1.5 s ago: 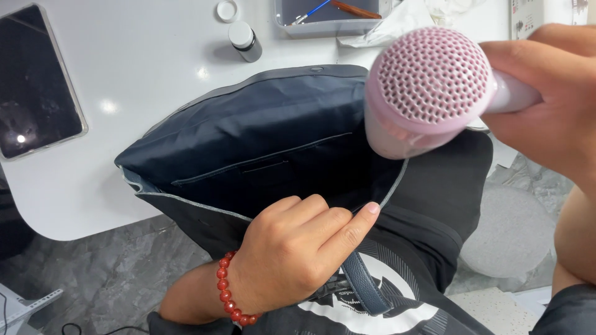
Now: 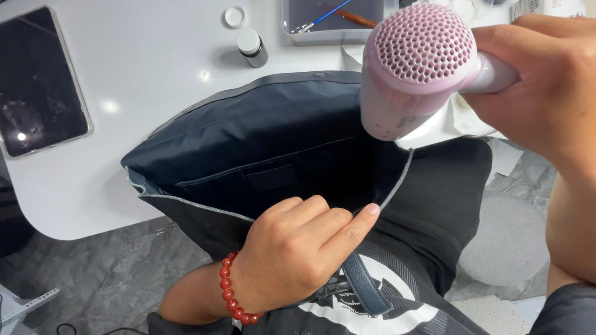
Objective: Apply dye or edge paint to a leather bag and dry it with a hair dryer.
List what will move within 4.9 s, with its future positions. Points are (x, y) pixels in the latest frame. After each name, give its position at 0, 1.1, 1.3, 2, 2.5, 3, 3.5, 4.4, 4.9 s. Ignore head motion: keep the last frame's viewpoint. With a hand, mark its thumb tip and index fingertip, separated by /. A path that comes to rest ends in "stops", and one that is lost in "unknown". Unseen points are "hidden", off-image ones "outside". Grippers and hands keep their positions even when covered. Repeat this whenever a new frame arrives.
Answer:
pink and white hair dryer: (421, 70) (438, 61) (434, 87) (398, 66) (406, 75) (479, 99) (473, 95) (414, 99) (401, 99)
right hand: (447, 70)/(461, 35) (462, 74)/(481, 41) (453, 82)/(470, 50) (442, 70)/(454, 41) (453, 79)/(457, 45) (489, 107)/(510, 68) (491, 97)/(512, 60) (445, 84)/(454, 48) (448, 90)/(444, 51)

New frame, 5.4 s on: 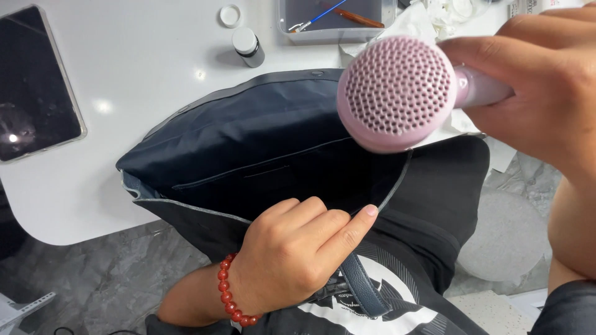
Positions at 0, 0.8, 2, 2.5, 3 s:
pink and white hair dryer: (400, 95) (398, 56) hidden hidden (488, 92)
right hand: (439, 92)/(440, 54) (447, 51)/(446, 20) unknown

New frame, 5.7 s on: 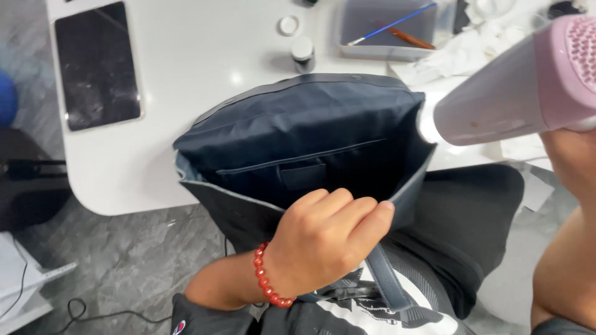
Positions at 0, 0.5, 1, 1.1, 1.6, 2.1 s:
pink and white hair dryer: hidden (534, 76) (485, 84) (491, 78) (477, 88) (530, 102)
navy leather bag: (303, 167) (320, 158) (334, 159) stops
left hand: (376, 219)/(383, 209) (378, 223)/(391, 205) (375, 221)/(389, 206) (374, 220)/(390, 206) (378, 219)/(390, 207) (380, 223)/(397, 204)

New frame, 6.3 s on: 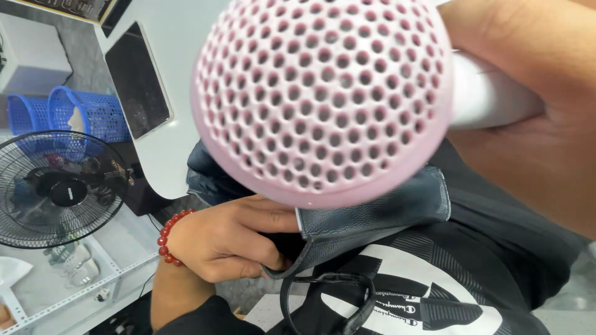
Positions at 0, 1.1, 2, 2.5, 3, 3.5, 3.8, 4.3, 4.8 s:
pink and white hair dryer: hidden (258, 197) (334, 45) (373, 19) (403, 27) (492, 112) (497, 135) (492, 150) (392, 177)
navy leather bag: (340, 223) (369, 204) (265, 184) (254, 180) (270, 177) (291, 182) (294, 178) (290, 185) (271, 183)
left hand: (258, 274)/(270, 268) (276, 269)/(287, 262) (304, 267)/(303, 252) (304, 266)/(303, 258) (299, 283)/(293, 271) (300, 309)/(303, 291) (306, 309)/(311, 292) (303, 311)/(315, 291) (307, 308)/(308, 293)

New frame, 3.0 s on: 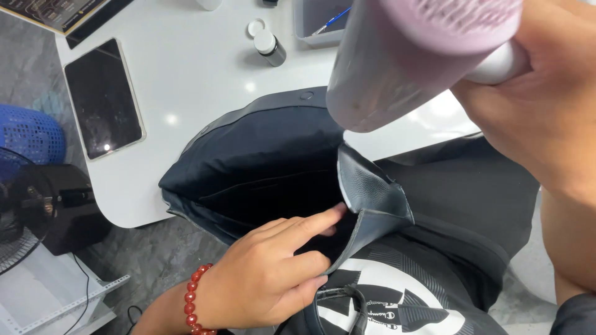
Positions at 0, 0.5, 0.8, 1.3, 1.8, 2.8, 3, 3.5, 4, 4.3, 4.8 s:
pink and white hair dryer: (424, 54) (483, 129) (484, 150) (485, 161) (412, 180) (391, 112) (398, 145) (348, 94) (344, 109) (341, 89) (327, 120)
navy leather bag: (289, 181) (305, 187) (308, 184) (304, 190) (287, 188) (291, 187) (276, 177) (269, 188) (263, 187) (264, 188) (260, 192)
left hand: (318, 283)/(313, 272) (320, 308)/(320, 292) (327, 308)/(328, 292) (322, 311)/(331, 292) (325, 308)/(326, 293) (340, 275)/(328, 259) (343, 268)/(331, 249) stops
right hand: (431, 78)/(447, 48) (451, 139)/(489, 108) (442, 162)/(469, 140) (442, 151)/(468, 127) (420, 156)/(440, 102) (421, 128)/(427, 82) (431, 130)/(421, 80) (399, 92)/(388, 56) (392, 97)/(373, 57) (397, 100)/(377, 63) (394, 102)/(355, 74)

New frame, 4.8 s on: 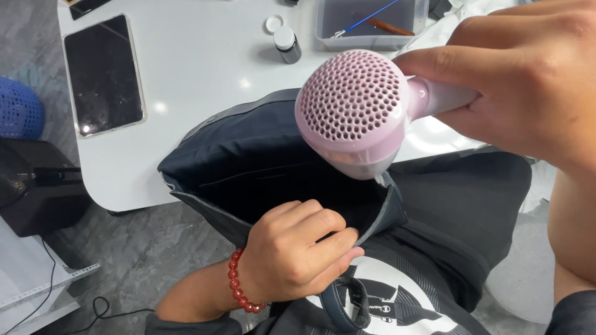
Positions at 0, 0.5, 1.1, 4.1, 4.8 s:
pink and white hair dryer: (359, 112) (346, 110) (381, 151) (473, 98) (401, 136)
navy leather bag: (279, 177) (281, 177) (278, 171) (255, 184) (264, 185)
left hand: (358, 253)/(348, 239) (360, 253)/(352, 238) (359, 252)/(351, 238) (352, 198)/(382, 183) (355, 193)/(368, 185)
right hand: (425, 103)/(398, 70) (419, 92)/(395, 63) (454, 139)/(426, 99) (492, 95)/(521, 69) (467, 127)/(464, 100)

